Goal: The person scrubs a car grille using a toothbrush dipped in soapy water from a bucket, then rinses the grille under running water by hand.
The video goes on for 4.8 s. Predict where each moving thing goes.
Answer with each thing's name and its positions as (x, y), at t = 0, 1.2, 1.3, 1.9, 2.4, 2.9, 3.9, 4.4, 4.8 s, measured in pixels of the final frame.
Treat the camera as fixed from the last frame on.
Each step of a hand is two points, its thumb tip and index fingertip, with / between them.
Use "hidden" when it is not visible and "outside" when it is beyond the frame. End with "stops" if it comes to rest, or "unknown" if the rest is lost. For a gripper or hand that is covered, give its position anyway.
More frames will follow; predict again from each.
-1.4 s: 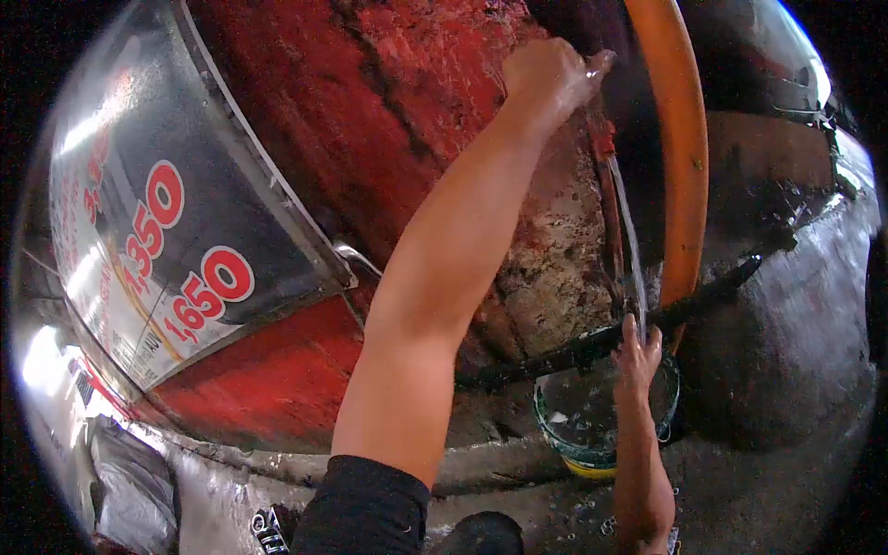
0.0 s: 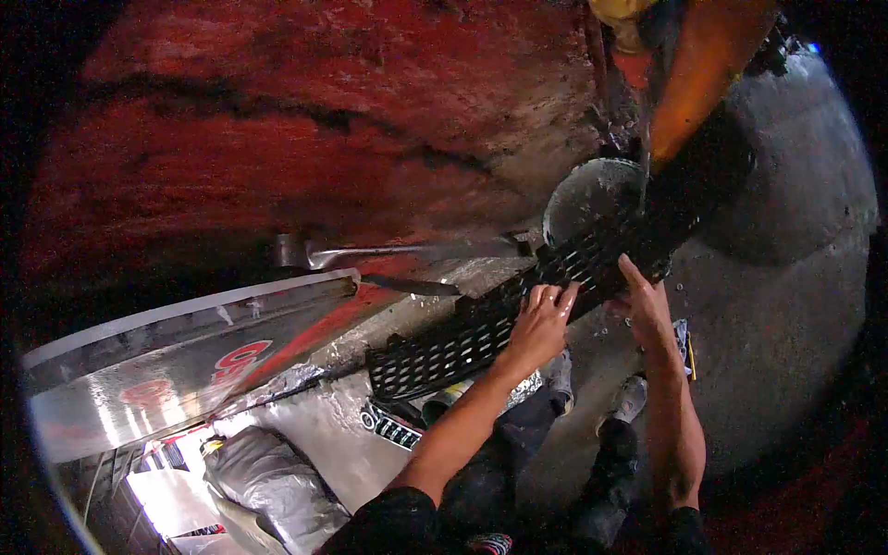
black honeycomb car grille: (583, 271) (511, 306) (509, 312) (551, 310) (620, 218) (635, 176) (690, 227) (684, 255) (692, 250)
left hand: (556, 319)/(573, 283) (482, 387)/(481, 351) (466, 401)/(468, 367) (475, 375)/(490, 347) (617, 235)/(636, 187) (652, 192)/(666, 154) (623, 301)/(607, 239) (614, 233)/(578, 190) (650, 264)/(635, 251)
right hand: (630, 254)/(632, 263) (660, 126)/(668, 126) (639, 149)/(658, 138) (784, 194)/(769, 168) (847, 228)/(836, 209) (724, 452)/(717, 449) (839, 291)/(806, 216) (832, 314)/(810, 269) (813, 243)/(794, 232)

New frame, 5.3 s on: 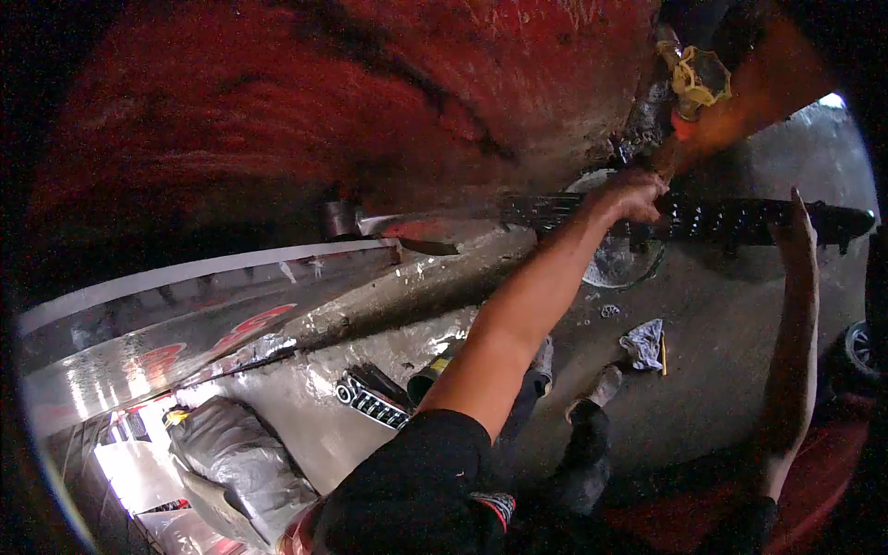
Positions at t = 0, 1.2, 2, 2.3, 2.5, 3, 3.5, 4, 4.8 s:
black honeycomb car grille: (687, 219) (701, 213) (639, 226) (581, 230) (561, 238) (519, 270) (512, 309) (483, 305) (615, 290)
left hand: (651, 222)/(661, 203) (670, 219)/(674, 215) (549, 281)/(552, 257) (500, 280)/(494, 261) (466, 295)/(466, 273) (401, 344)/(401, 320) (388, 399)/(387, 373) (368, 412)/(361, 395) (465, 350)/(461, 326)
right hand: (779, 224)/(792, 189) (769, 239)/(766, 228) (757, 168)/(741, 172) (697, 156)/(687, 164) (676, 174)/(666, 181) (628, 229)/(612, 228) (662, 233)/(644, 234) (630, 216)/(623, 225) (799, 276)/(787, 266)

